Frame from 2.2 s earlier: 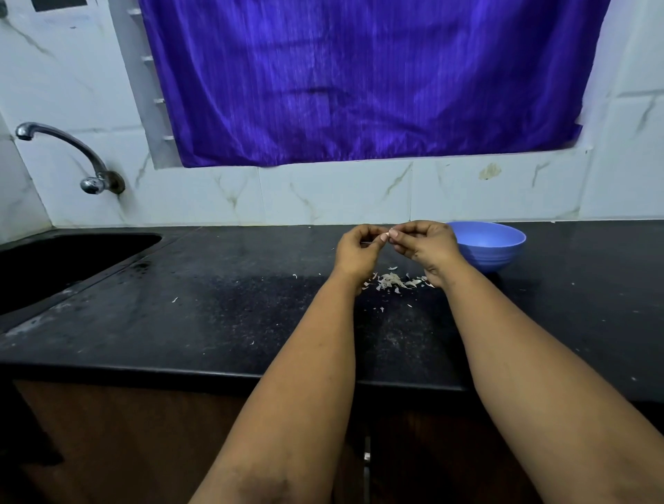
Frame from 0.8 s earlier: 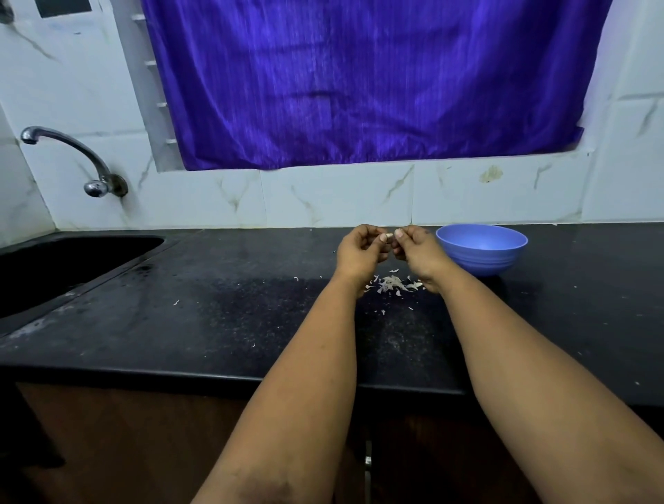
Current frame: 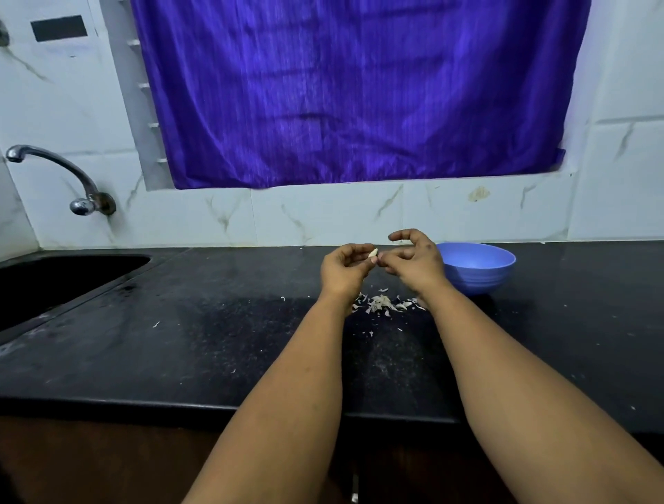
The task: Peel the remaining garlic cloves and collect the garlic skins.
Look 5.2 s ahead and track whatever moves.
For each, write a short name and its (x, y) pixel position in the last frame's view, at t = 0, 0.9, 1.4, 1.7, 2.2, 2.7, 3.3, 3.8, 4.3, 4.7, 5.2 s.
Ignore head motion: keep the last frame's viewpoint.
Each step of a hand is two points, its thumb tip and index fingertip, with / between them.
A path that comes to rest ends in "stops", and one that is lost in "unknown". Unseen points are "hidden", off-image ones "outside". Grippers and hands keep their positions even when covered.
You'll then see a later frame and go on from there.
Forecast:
left hand: (375, 262)/(372, 251) (381, 265)/(380, 256) (377, 263)/(377, 257) (378, 263)/(377, 259) (377, 262)/(376, 261) (378, 267)/(378, 263) (373, 264)/(376, 260) (375, 265)/(378, 260) (380, 267)/(380, 258) (372, 261)/(373, 259) (370, 258)/(370, 253)
right hand: (380, 256)/(389, 241) (384, 256)/(407, 240) (375, 257)/(379, 253) (379, 254)/(377, 253) (380, 256)/(380, 259) (379, 254)/(378, 263) (372, 258)/(377, 257) (376, 259)/(375, 259) (380, 256)/(379, 257) (383, 254)/(382, 255) (388, 252)/(395, 243)

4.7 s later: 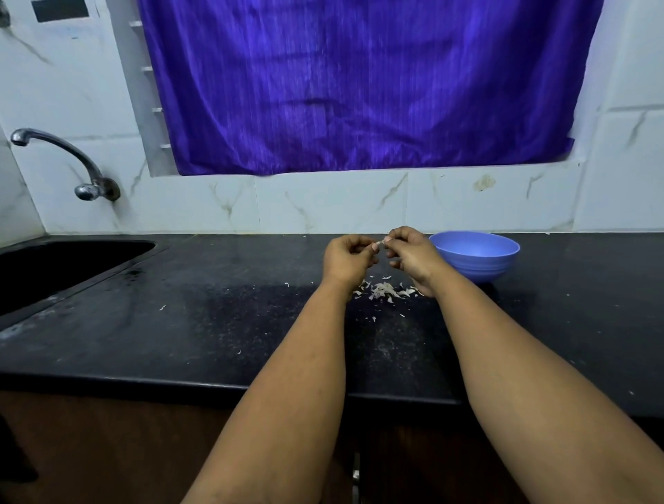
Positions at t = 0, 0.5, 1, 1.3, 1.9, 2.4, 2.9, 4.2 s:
right hand: (387, 241)/(386, 242) (392, 239)/(399, 230) (390, 242)/(389, 240) (394, 240)/(392, 235) (391, 249)/(399, 244) (394, 243)/(399, 245) (398, 238)/(398, 234) (386, 240)/(382, 245)

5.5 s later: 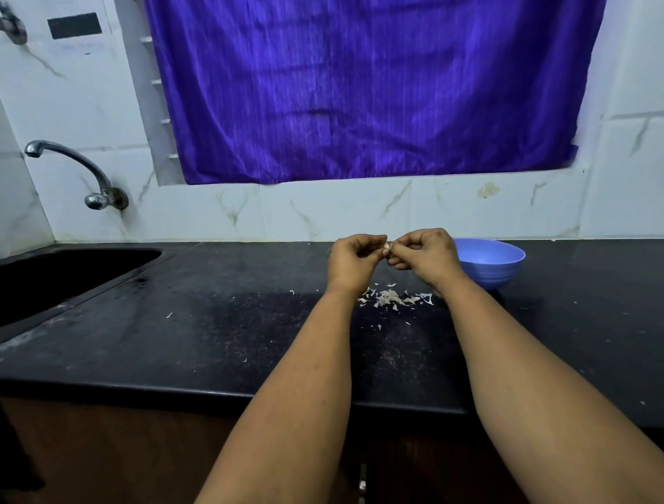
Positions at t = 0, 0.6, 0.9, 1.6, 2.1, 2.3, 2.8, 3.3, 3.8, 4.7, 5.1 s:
small garlic clove: (387, 247) (389, 248) (390, 249) (385, 239) (378, 236) (379, 237) (382, 241) (381, 240) (383, 237) (386, 241) (380, 234)
left hand: (385, 252)/(383, 241) (386, 255)/(384, 242) (388, 254)/(387, 242) (387, 249)/(384, 234) (379, 239)/(382, 232) (380, 239)/(381, 232) (382, 241)/(382, 238) (379, 246)/(383, 235) (383, 242)/(381, 231) (388, 246)/(388, 245) (381, 240)/(380, 234)
right hand: (389, 248)/(389, 250) (392, 248)/(389, 252) (394, 248)/(390, 252) (396, 239)/(391, 245) (399, 234)/(409, 225) (387, 239)/(404, 220) (384, 245)/(404, 225) (386, 242)/(394, 228) (382, 243)/(386, 234) (390, 238)/(404, 220) (391, 235)/(392, 228)

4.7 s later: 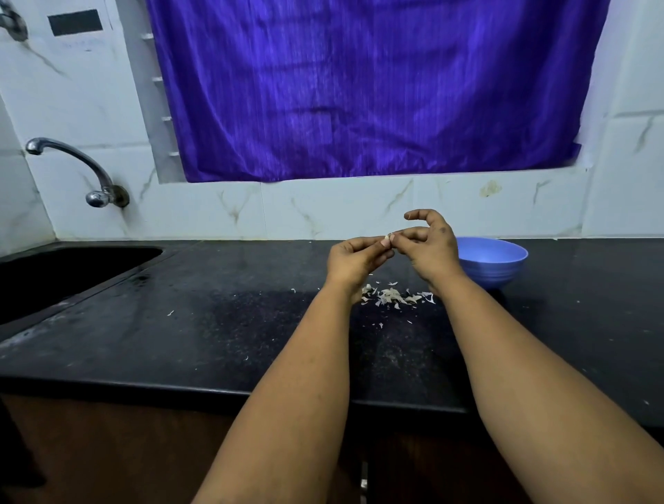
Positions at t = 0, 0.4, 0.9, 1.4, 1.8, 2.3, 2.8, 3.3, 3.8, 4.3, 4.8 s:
small garlic clove: (388, 239) (381, 232) (383, 234) (377, 235) (383, 244) (388, 242) (382, 233) (384, 242) (383, 239) (380, 233) (372, 235)
left hand: (390, 244)/(390, 243) (383, 238)/(382, 233) (384, 240)/(384, 233) (380, 239)/(377, 235) (388, 247)/(385, 242) (392, 248)/(383, 242) (385, 239)/(379, 227) (385, 245)/(376, 231) (383, 243)/(373, 230) (381, 238)/(380, 226) (376, 240)/(378, 227)
right hand: (392, 236)/(406, 218) (393, 233)/(393, 226) (386, 237)/(387, 240) (408, 228)/(401, 242) (383, 239)/(383, 233) (388, 239)/(385, 234) (387, 235)/(388, 235) (385, 240)/(389, 245) (385, 239)/(388, 243) (400, 232)/(390, 237) (394, 245)/(390, 238)

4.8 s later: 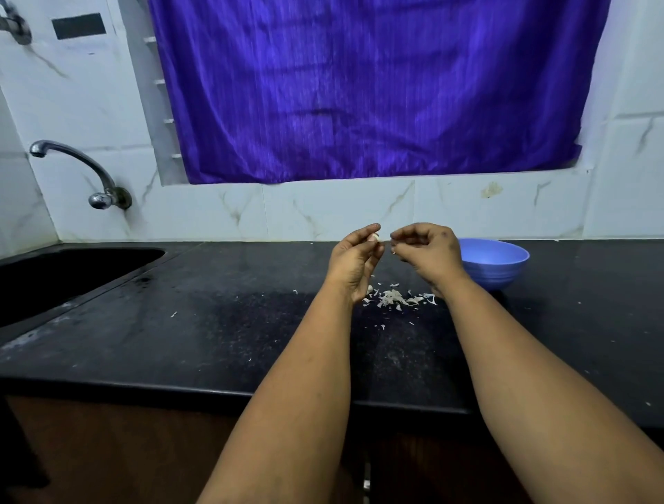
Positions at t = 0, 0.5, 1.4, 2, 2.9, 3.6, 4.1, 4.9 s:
small garlic clove: (373, 237) (379, 239) (381, 251) hidden hidden hidden hidden hidden
left hand: (378, 242)/(380, 229) (384, 243)/(382, 234) (381, 252)/(385, 246) (397, 263)/(388, 266) (353, 273)/(361, 262) (376, 288)/(367, 285) (359, 273)/(356, 278) (358, 271)/(358, 279)
right hand: (396, 247)/(392, 239) (382, 241)/(387, 244) (381, 250)/(385, 245) (469, 237)/(460, 231) (409, 286)/(410, 281) (400, 276)/(396, 275) (393, 298)/(412, 291) (394, 285)/(394, 286)

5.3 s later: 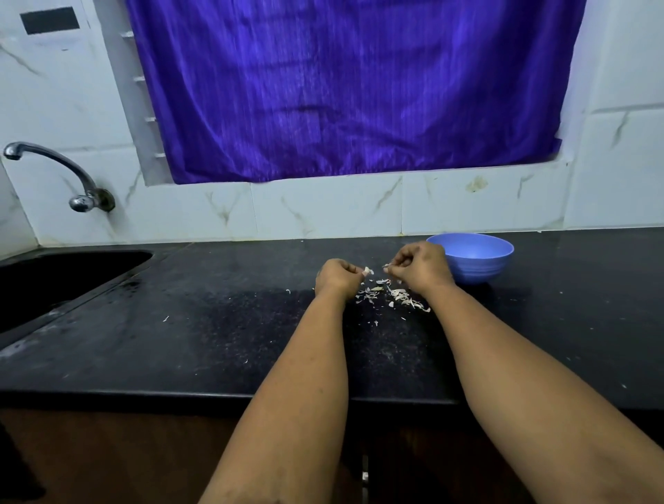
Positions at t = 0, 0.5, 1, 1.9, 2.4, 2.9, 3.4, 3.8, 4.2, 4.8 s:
papery garlic husk piece: (367, 271) (374, 266) (383, 257) (393, 244) hidden hidden hidden hidden hidden hidden
thin garlic clove: hidden hidden hidden hidden hidden hidden (372, 293) (364, 263) (373, 247) (374, 250)
left hand: (367, 269)/(363, 278) (370, 266)/(368, 272) (375, 264)/(378, 268) (365, 265)/(369, 269) (357, 277)/(356, 274) (357, 257)/(355, 273) (351, 239)/(351, 264) (355, 245)/(354, 258) (372, 249)/(372, 252) (372, 249)/(369, 250)
right hand: (389, 270)/(395, 271) (383, 263)/(384, 257) (379, 263)/(384, 254) (392, 243)/(391, 243) (381, 285)/(381, 280) (378, 291)/(378, 290) (372, 290)/(379, 294) (366, 262)/(365, 267) (374, 253)/(375, 249) (372, 260)/(377, 251)

